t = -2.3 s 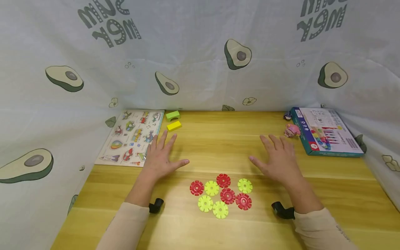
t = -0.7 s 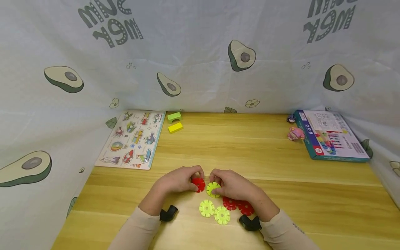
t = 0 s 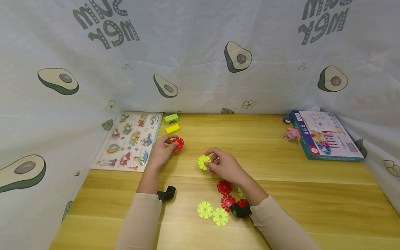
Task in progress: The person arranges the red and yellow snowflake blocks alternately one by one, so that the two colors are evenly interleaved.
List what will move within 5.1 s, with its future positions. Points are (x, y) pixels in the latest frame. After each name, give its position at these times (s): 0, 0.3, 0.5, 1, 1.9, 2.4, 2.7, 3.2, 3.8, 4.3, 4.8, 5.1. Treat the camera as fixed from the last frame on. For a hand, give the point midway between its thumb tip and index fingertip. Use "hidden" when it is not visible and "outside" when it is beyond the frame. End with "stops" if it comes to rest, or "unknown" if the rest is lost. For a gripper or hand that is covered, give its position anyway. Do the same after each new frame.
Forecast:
yellow snowflake block: (204, 162) (195, 151) (189, 148) (185, 145) stops
red snowflake block: (224, 187) (224, 187) (224, 187) (224, 187) (224, 187) (224, 187) (224, 187) (225, 187) (223, 183) (207, 158) (198, 146) (196, 147)
left hand: (185, 140) (179, 142) (178, 143) (178, 143) (178, 145) (188, 146) (195, 147) stops
right hand: (212, 162) (202, 150) (197, 146) (193, 144) (192, 146) (200, 154) (216, 179) (230, 188) (229, 183) (214, 156) (205, 145) (204, 146)

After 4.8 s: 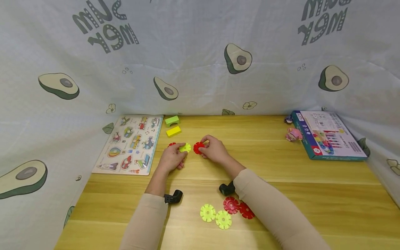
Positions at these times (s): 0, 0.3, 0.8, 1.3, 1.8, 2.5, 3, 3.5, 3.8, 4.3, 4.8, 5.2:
yellow snowflake block: (208, 212) (208, 212) (208, 212) (208, 212) (208, 212) (209, 211) (214, 173) (212, 150) stops
left hand: (194, 149) (194, 149) (195, 149) (206, 148) (206, 148) (206, 148) (206, 148) (206, 148) (206, 148) (208, 150) (220, 149) (219, 149)
right hand: (206, 146) (205, 148) (207, 153) (214, 184) (213, 213) (215, 210) (220, 172) (220, 148) (217, 147) (223, 150) (233, 182) (236, 205)

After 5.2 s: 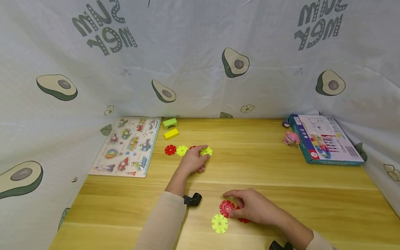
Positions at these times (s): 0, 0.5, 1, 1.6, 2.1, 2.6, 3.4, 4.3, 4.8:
red snowflake block: (227, 208) (228, 208) (228, 203) (222, 163) (220, 152) stops
yellow snowflake block: (220, 224) (220, 224) (220, 224) (220, 224) (220, 224) (220, 224) (220, 224) (223, 222) (232, 184)
left hand: (217, 151) (216, 152) (216, 152) (216, 152) (216, 153) (217, 152) (230, 153) stops
right hand: (233, 208) (233, 212) (235, 202) (229, 162) (227, 152) (229, 155) (228, 210) (230, 223) (239, 183)

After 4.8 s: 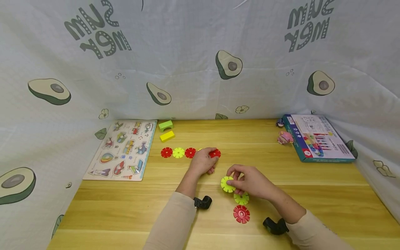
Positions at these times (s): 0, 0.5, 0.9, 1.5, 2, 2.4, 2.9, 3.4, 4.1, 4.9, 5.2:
yellow snowflake block: (228, 184) (229, 156) stops
red snowflake block: (241, 214) (241, 214) (241, 214) (241, 214) (241, 214) (241, 214) (242, 213) (241, 188) (240, 154) stops
left hand: (225, 154) (225, 154) (226, 154) (234, 157) (238, 155) (238, 156) (238, 156) (238, 156) (238, 156) (242, 156) (251, 157)
right hand: (235, 183) (237, 155) (237, 154) (241, 170) (245, 207) (248, 215) (249, 214) (249, 186) (251, 154) (252, 170) (251, 191)

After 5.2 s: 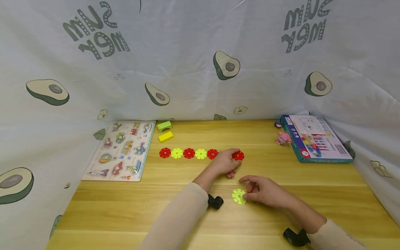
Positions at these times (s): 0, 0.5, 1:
yellow snowflake block: (239, 196) (241, 197) (246, 189)
right hand: (249, 191) (248, 200) (256, 187)

